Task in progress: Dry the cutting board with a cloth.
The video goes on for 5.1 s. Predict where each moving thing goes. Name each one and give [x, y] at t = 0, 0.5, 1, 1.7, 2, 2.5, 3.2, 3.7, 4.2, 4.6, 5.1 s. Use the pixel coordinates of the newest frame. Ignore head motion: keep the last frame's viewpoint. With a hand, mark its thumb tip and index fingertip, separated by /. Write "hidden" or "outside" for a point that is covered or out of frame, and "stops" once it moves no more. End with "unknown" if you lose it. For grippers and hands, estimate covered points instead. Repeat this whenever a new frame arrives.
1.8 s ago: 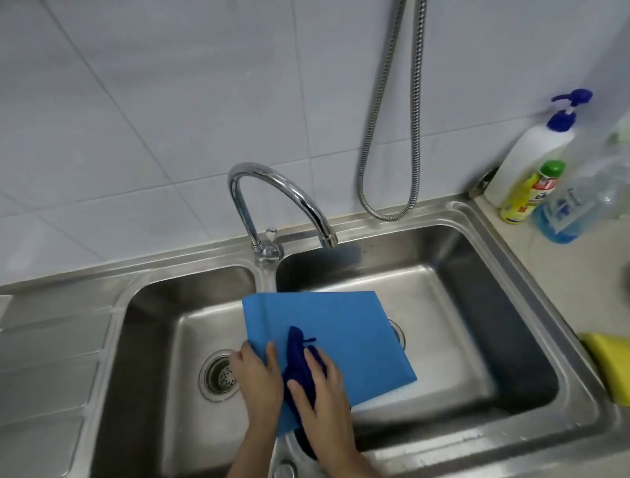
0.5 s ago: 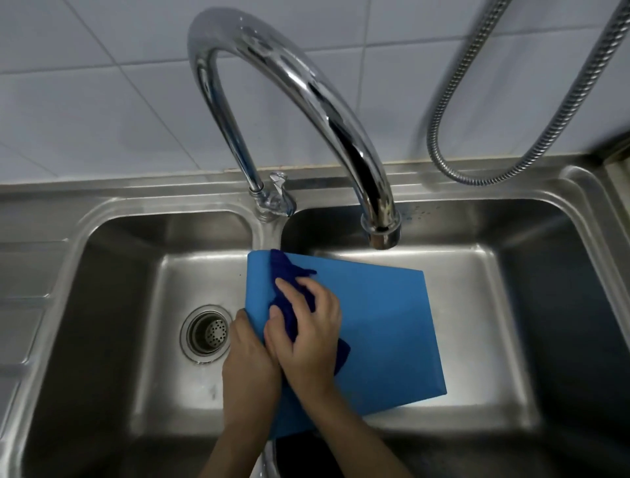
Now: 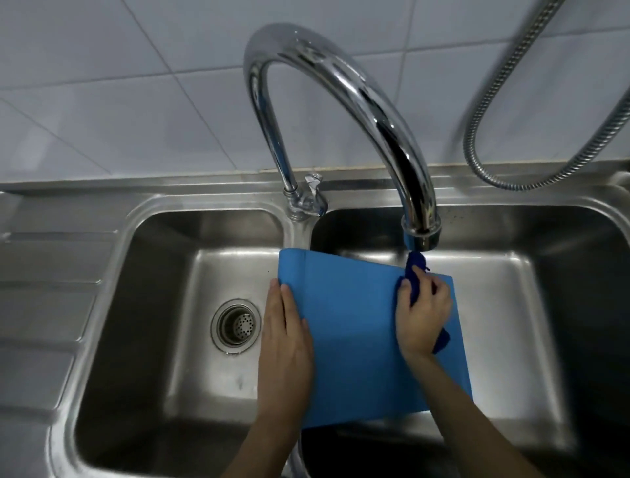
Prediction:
dark blue cloth: [416, 286] [439, 279] [329, 281] [382, 311] [427, 314] [453, 355] [444, 302] [383, 272] [321, 290] [424, 315] [438, 327]
right hand: [408, 283]/[416, 273] [434, 278]/[445, 271] [317, 284]/[321, 262] [372, 313]/[382, 297] [419, 312]/[429, 304] [439, 348]/[456, 352] [434, 300]/[446, 295] [375, 267]/[386, 253] [306, 289]/[315, 266] [413, 311]/[427, 303] [423, 325]/[441, 320]

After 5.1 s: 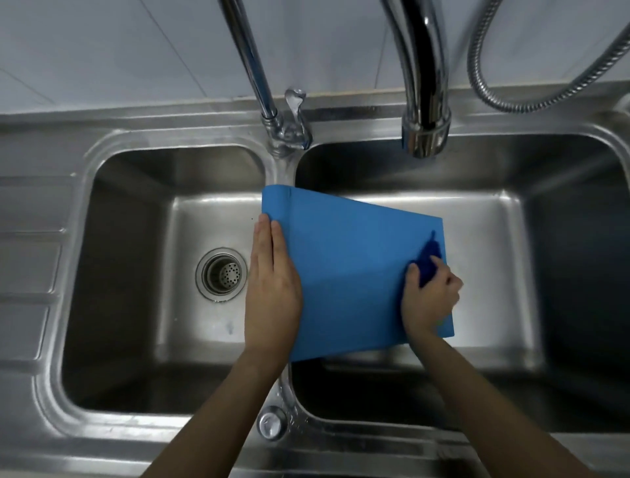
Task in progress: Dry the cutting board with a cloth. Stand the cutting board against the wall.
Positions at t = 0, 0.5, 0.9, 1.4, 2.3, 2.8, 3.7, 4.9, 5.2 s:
blue plastic cutting board: [359, 273] [354, 275] [369, 271] [349, 269] [397, 327] [404, 313] [582, 416] hidden hidden
dark blue cloth: [427, 264] [386, 291] [334, 224] [445, 242] [528, 285] outside outside stops
left hand: [279, 260]/[270, 224] [282, 257]/[270, 222] [283, 258]/[270, 223] [282, 255]/[268, 219] [284, 260]/[269, 223] [287, 260]/[273, 224] [389, 323]/[471, 271] unknown
right hand: [412, 264]/[430, 259] [370, 293]/[392, 279] [316, 228]/[333, 207] [433, 244]/[447, 244] [526, 268]/[537, 242] outside [490, 364]/[502, 315] unknown

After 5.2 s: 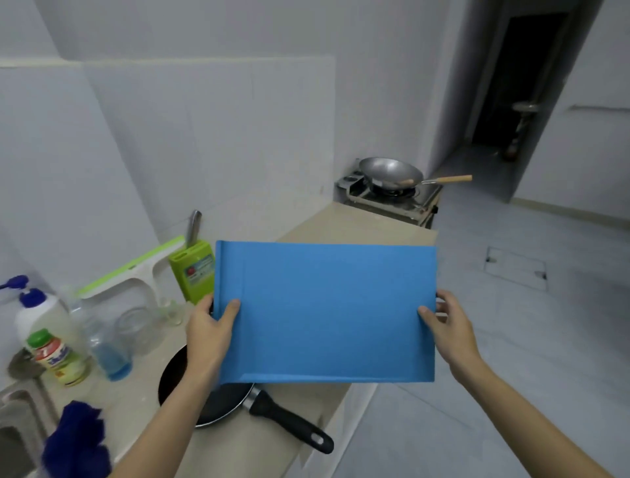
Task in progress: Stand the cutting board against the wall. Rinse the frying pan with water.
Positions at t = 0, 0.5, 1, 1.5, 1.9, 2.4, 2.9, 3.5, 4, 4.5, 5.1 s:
blue plastic cutting board: [327, 311] [332, 283] [310, 290] [283, 291] [275, 275] [269, 266] [269, 262] [245, 247] [245, 247] [245, 247] hidden
black frying pan: [209, 392] [209, 392] [209, 392] [209, 392] [209, 392] [209, 392] [209, 392] [209, 392] [209, 392] [212, 378] [125, 437]
left hand: [236, 300]/[233, 302] [288, 243]/[282, 245] [306, 247]/[302, 252] [274, 252]/[273, 260] [257, 237]/[259, 242] [247, 230]/[248, 235] [247, 232]/[246, 237] [308, 271]/[313, 272] [289, 365]/[291, 361] [277, 387]/[290, 396] outside
right hand: [423, 304]/[428, 290] [407, 234]/[410, 227] [378, 213]/[372, 209] [335, 209]/[329, 205] [311, 203]/[307, 199] [296, 203]/[297, 198] [299, 208]/[299, 196] [323, 256]/[322, 254] [289, 317]/[284, 319] [243, 334]/[244, 334] [185, 382]/[185, 379]

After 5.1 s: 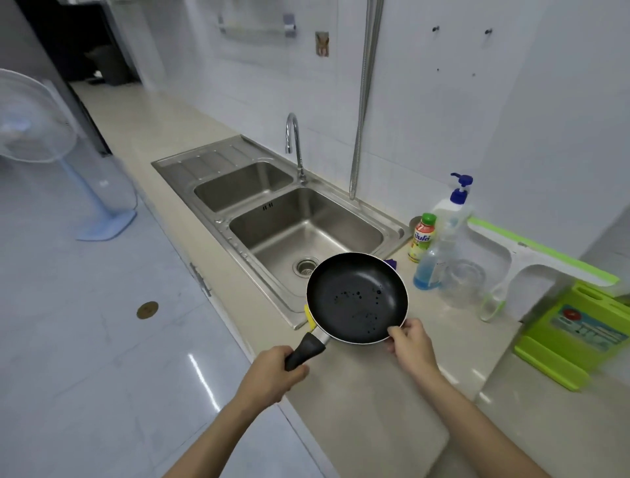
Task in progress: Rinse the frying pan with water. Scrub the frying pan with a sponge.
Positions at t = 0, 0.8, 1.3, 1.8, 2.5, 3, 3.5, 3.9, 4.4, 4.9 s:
black frying pan: [357, 298] [257, 231] [276, 211] [286, 195] [285, 193] [287, 201] [284, 204] [289, 208] [299, 240] [296, 237]
yellow sponge: [309, 315] [309, 315] [309, 315] hidden hidden hidden hidden hidden [329, 302] [308, 249]
chrome faucet handle: [304, 174] [304, 174] [304, 174] [304, 174] [297, 163] stops
left hand: [305, 366]/[292, 374] [194, 254]/[179, 254] [224, 215]/[215, 216] [241, 195]/[234, 196] [235, 193]/[229, 194] [237, 201]/[231, 203] [233, 205]/[229, 204] [239, 211]/[229, 206] [247, 238]/[238, 234] [250, 231]/[237, 227]
right hand: [392, 330]/[394, 330] [264, 256]/[268, 256] [275, 230]/[278, 230] [304, 165]/[304, 166] [284, 154]/[289, 161] unknown

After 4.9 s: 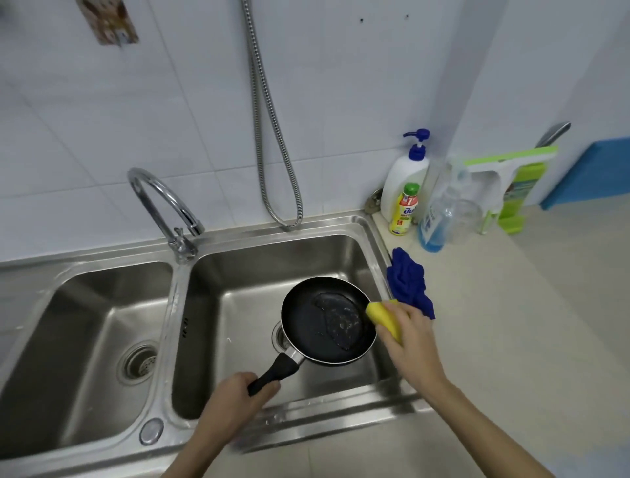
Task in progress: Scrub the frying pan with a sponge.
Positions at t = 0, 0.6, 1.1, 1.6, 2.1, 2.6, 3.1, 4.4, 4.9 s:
black frying pan: [328, 320] [252, 333] [246, 334] [246, 327] [250, 333] [257, 318] [251, 320] [245, 307] [268, 333]
yellow sponge: [384, 317] [279, 341] [260, 320] [265, 308] [260, 313] [256, 292] [251, 291] [275, 284] [274, 285]
left hand: [277, 383]/[252, 401] [224, 414]/[212, 428] [220, 416]/[214, 427] [225, 396]/[224, 416] [225, 396]/[223, 411] [226, 388]/[222, 403] [220, 397]/[217, 414] [212, 384]/[201, 376] [168, 465]/[186, 418]
right hand: [379, 327]/[383, 301] [283, 348]/[276, 335] [264, 332]/[262, 310] [271, 321]/[269, 300] [266, 325]/[261, 304] [260, 302]/[262, 285] [258, 303]/[254, 284] [281, 294]/[277, 272] [275, 284]/[280, 283]

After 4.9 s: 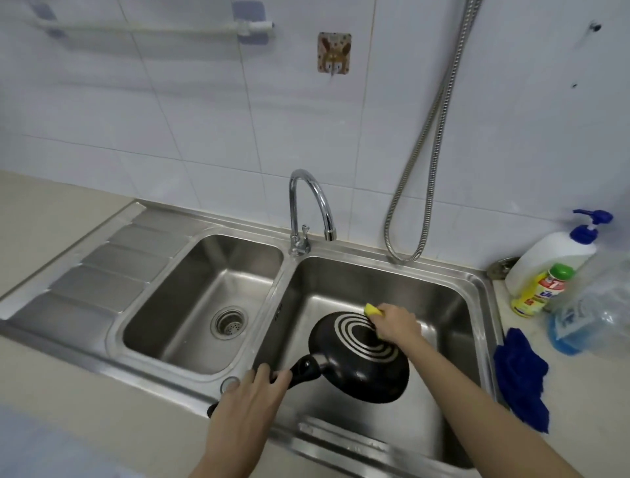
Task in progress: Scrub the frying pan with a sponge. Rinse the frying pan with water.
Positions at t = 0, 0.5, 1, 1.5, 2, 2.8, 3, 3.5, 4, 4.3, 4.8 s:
black frying pan: [359, 355] [365, 327] [358, 357] [331, 309] [346, 325] [387, 320] [399, 318] [466, 333] [353, 302] [304, 289] [316, 300]
yellow sponge: [374, 311] [320, 312] [362, 302] [343, 305] [349, 306] [351, 322] [395, 352] [587, 464] [594, 466] hidden hidden
left hand: [243, 426]/[269, 394] [262, 415]/[274, 380] [230, 425]/[260, 390] [291, 372]/[282, 386] [285, 388]/[270, 402] [328, 382]/[318, 396] [338, 376]/[330, 389] [394, 385]/[385, 396] [312, 372]/[298, 389] [272, 362]/[253, 385] [276, 367]/[263, 387]
right hand: [372, 310]/[374, 311] [322, 334]/[317, 316] [363, 305]/[363, 303] [344, 329]/[340, 302] [351, 327]/[354, 308] [346, 328]/[339, 312] [387, 353]/[373, 340] [570, 471]/[573, 456] [418, 313]/[413, 308] [327, 227]/[324, 225] [295, 237]/[293, 241]

